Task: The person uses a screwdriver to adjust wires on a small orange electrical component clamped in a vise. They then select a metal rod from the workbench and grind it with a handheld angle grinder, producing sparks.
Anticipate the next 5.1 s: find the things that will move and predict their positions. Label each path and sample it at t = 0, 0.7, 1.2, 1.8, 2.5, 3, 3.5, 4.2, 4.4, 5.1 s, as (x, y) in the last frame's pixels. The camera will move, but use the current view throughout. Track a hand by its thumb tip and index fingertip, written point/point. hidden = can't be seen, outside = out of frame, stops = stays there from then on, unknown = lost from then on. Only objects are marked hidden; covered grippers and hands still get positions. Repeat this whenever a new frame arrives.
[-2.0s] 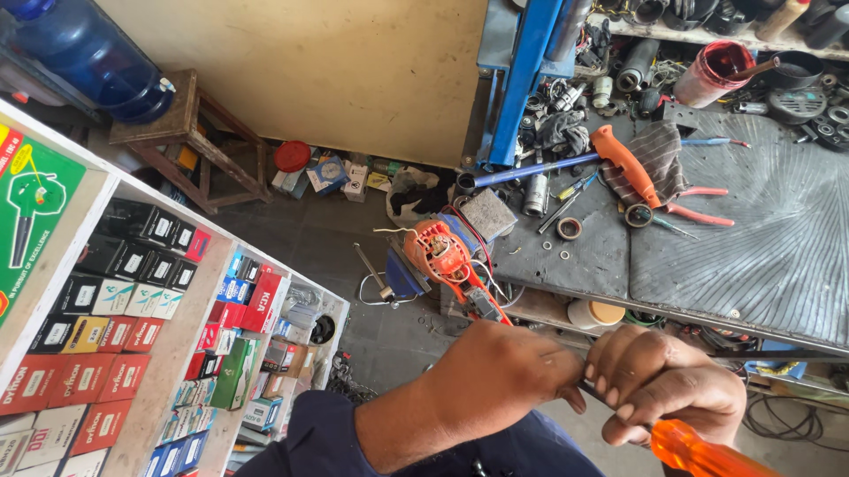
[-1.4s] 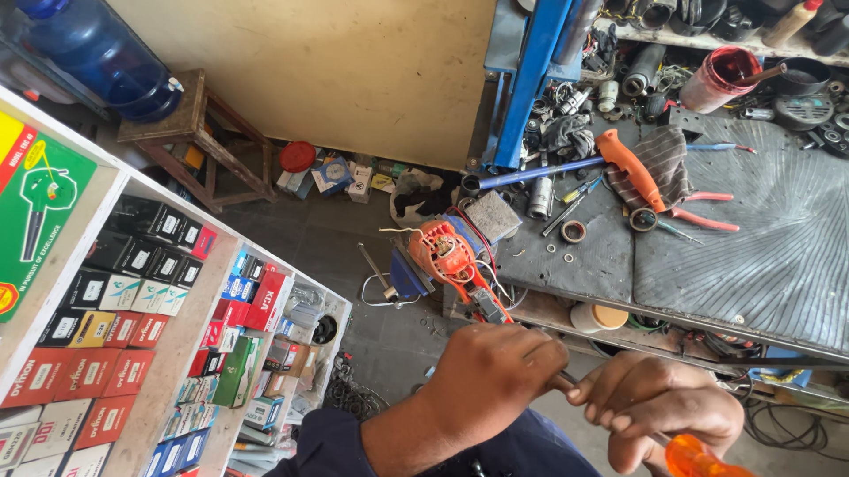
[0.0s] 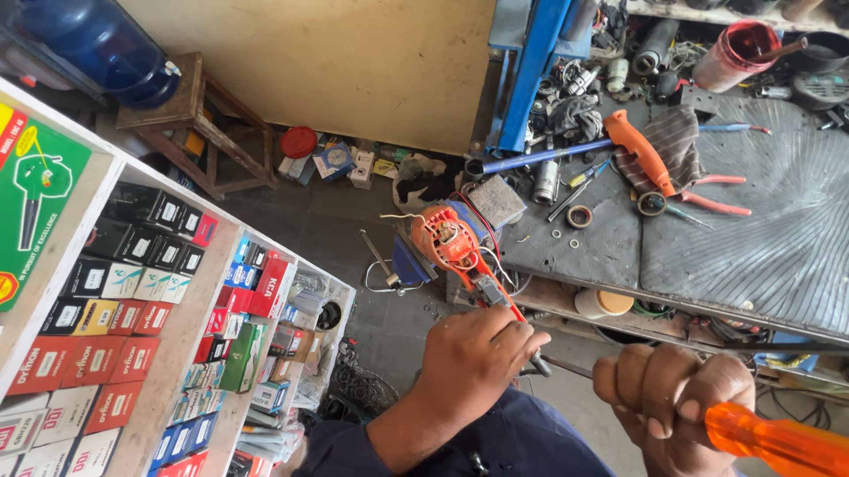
orange-handled screwdriver: (710, 425) (664, 412) (653, 419) (623, 432) (603, 414) (596, 406) (577, 408) (650, 421) (634, 421) (648, 427)
left hand: (548, 345)/(525, 337) (532, 352)/(518, 329) (530, 351)/(514, 330) (526, 354)/(519, 343) (530, 355)/(519, 335) (528, 353)/(515, 333) (533, 361)/(513, 327) stops
right hand: (723, 416)/(693, 417) (659, 397)/(644, 403) (647, 404)/(635, 409) (617, 441)/(617, 405) outside outside outside (750, 467)/(745, 475) (762, 467)/outside (764, 456)/(759, 471)

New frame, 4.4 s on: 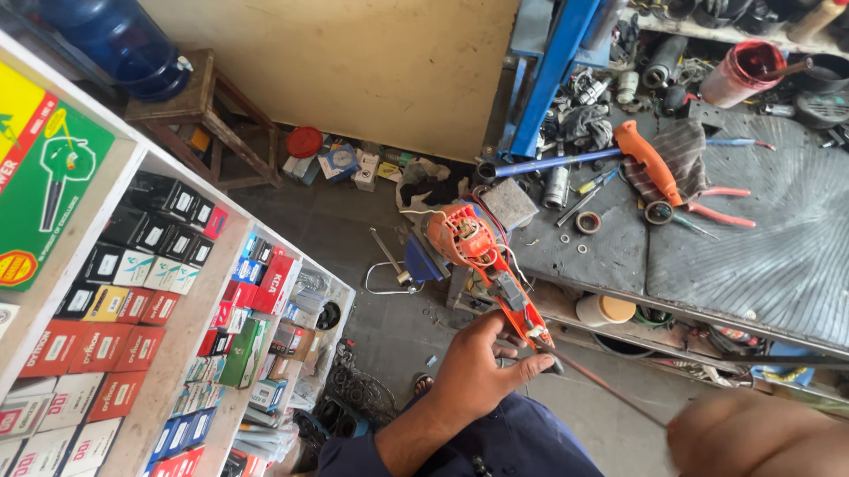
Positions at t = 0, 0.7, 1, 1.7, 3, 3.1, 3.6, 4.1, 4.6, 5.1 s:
orange-handled screwdriver: (650, 416) (664, 423) (641, 423) (636, 416) (607, 441) (575, 449) (560, 453) (595, 444) (764, 412) (567, 324)
left hand: (550, 361)/(536, 328) (550, 361)/(534, 323) (550, 361)/(532, 326) (532, 358)/(524, 341) (561, 386)/(549, 367) (561, 377)/(549, 365) (555, 360)/(546, 353) (545, 358)/(550, 327) (539, 349)/(533, 337) (536, 348)/(529, 332)
right hand: (779, 459)/(770, 473) (781, 449)/(773, 466) (785, 459)/(781, 476) outside (587, 430)/(594, 410) (583, 440)/(596, 407) (554, 435)/(577, 406) (571, 413)/(585, 397) (692, 400)/(686, 384) (548, 350)/(546, 334)

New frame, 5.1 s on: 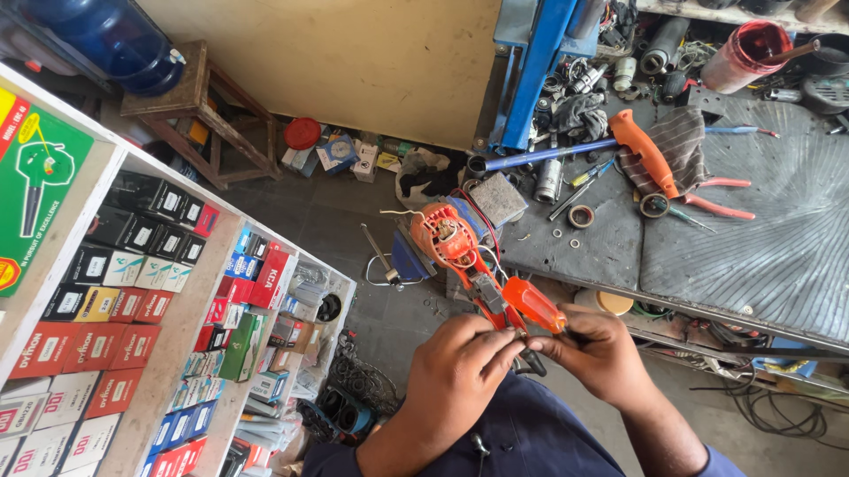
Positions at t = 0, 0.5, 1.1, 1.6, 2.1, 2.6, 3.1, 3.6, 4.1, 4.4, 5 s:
orange-handled screwdriver: (554, 322) (541, 343) (628, 403) (644, 267) (605, 205) (595, 198) (562, 301) (495, 291) (686, 347) (732, 317) (775, 311)
trigger switch with gray power cord: (487, 293) (487, 293) (487, 293) (487, 293) (487, 293) (487, 293) (487, 293) (486, 311) (556, 331) (654, 339) (533, 277)
left hand: (518, 349)/(511, 333) (507, 349)/(502, 337) (583, 373)/(576, 355) (555, 338)/(557, 322) (484, 335)/(483, 321) (455, 338)/(454, 325) (481, 330)/(493, 312) (452, 295)/(475, 285) (495, 350)/(492, 314) (548, 419)/(561, 356) (609, 356)/(608, 355)
right hand: (535, 349)/(534, 332) (539, 351)/(532, 334) (584, 379)/(586, 365) (623, 269)/(635, 271) (598, 227)/(600, 222) (583, 217)/(589, 209) (529, 320)/(525, 301) (484, 312)/(500, 287) (581, 357)/(581, 330) (693, 351)/(661, 339) (713, 312)/(691, 300)

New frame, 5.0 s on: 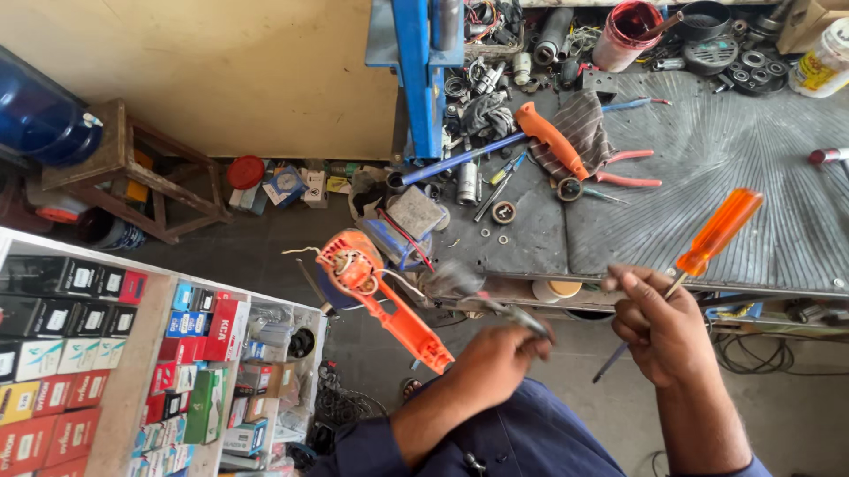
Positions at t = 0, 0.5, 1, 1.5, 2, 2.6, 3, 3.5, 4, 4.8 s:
orange-handled screwdriver: (687, 269) (616, 283) (603, 288) (628, 299) (617, 295) (570, 333) (514, 355) (431, 314) (352, 315) (348, 287)
trigger switch with gray power cord: (462, 282) (493, 167) (515, 158) (524, 54) (497, 119) (497, 119) (497, 119) (497, 119) (519, 74) (594, 408)
left hand: (548, 343)/(548, 342) (547, 216)/(534, 199) (550, 216)/(535, 186) (535, 89)/(536, 64) (544, 157)/(547, 138) (567, 352)/(575, 298) (468, 389)/(461, 359) (411, 365)/(426, 326) (354, 353)/(365, 326) (322, 311)/(340, 291)
right hand: (635, 281)/(615, 273) (609, 306)/(597, 301) (600, 299)/(592, 303) (625, 310)/(614, 311) (626, 309)/(603, 304) (559, 340)/(556, 327) (520, 373)/(514, 359) (514, 224)/(514, 215) (572, 145)/(561, 145) (677, 473)/(679, 468)

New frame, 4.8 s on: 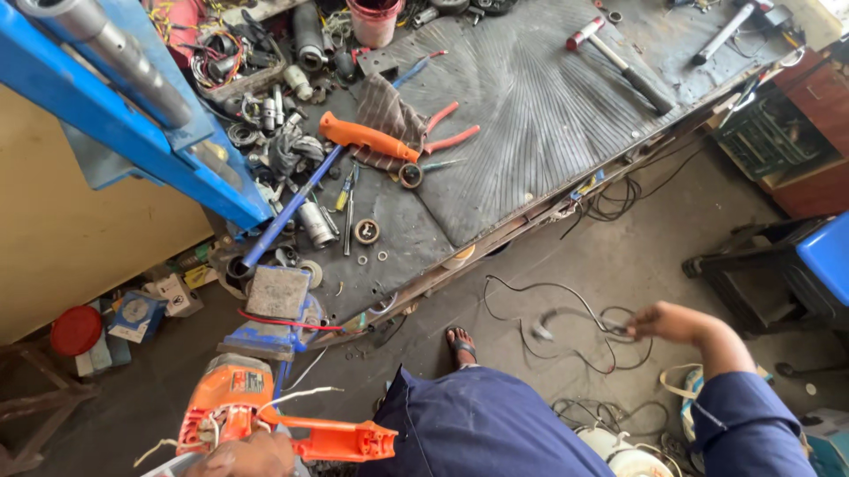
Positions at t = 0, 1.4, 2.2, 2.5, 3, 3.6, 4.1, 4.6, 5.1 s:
orange-handled screwdriver: (263, 421) (212, 419) (141, 369) (154, 372) outside outside outside outside outside
left hand: (249, 471)/(257, 432) (252, 415)/(252, 395) (201, 381)/(208, 367) (213, 386)/(224, 383) outside outside outside outside outside
right hand: (627, 333)/(626, 327) (343, 359)/(342, 357) (334, 406)/(289, 412) (332, 410)/(295, 410) (348, 388)/(336, 377) (329, 394)/(321, 378) (332, 389)/(316, 374) (331, 394)/(317, 376) (328, 394)/(308, 379)

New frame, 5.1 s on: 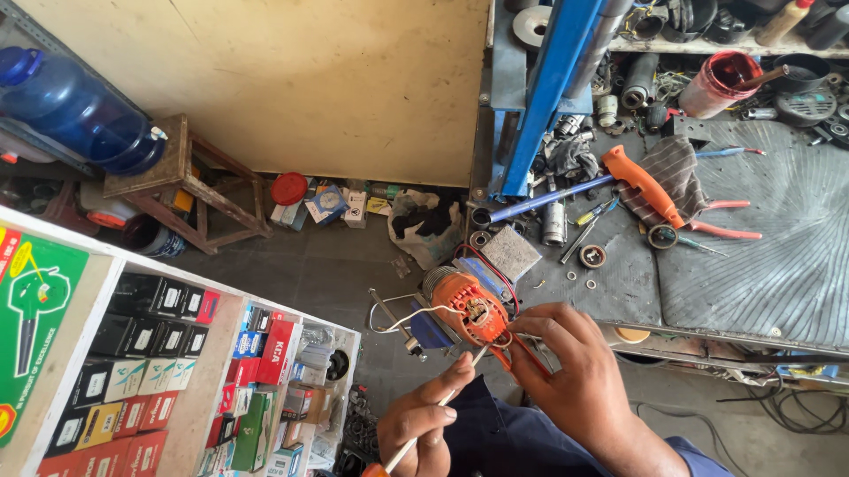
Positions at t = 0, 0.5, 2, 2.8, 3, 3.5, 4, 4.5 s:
orange-handled screwdriver: (385, 469) (393, 470) (356, 385) (353, 398) (296, 436) (551, 366) (749, 232) (749, 217)
left hand: (434, 416)/(445, 411) (447, 414)/(453, 403) (413, 364)/(431, 363) (407, 377)/(426, 371) (355, 425)/(374, 399) (589, 394)/(582, 364) (569, 366)/(567, 348) (642, 405)/(646, 389)
right hand: (516, 350)/(516, 326) (516, 352)/(518, 332) (514, 351)/(517, 326) (513, 349)/(518, 325) (515, 354)/(516, 331) (598, 371)/(597, 355) (748, 294)/(759, 279) (685, 245)/(689, 226)

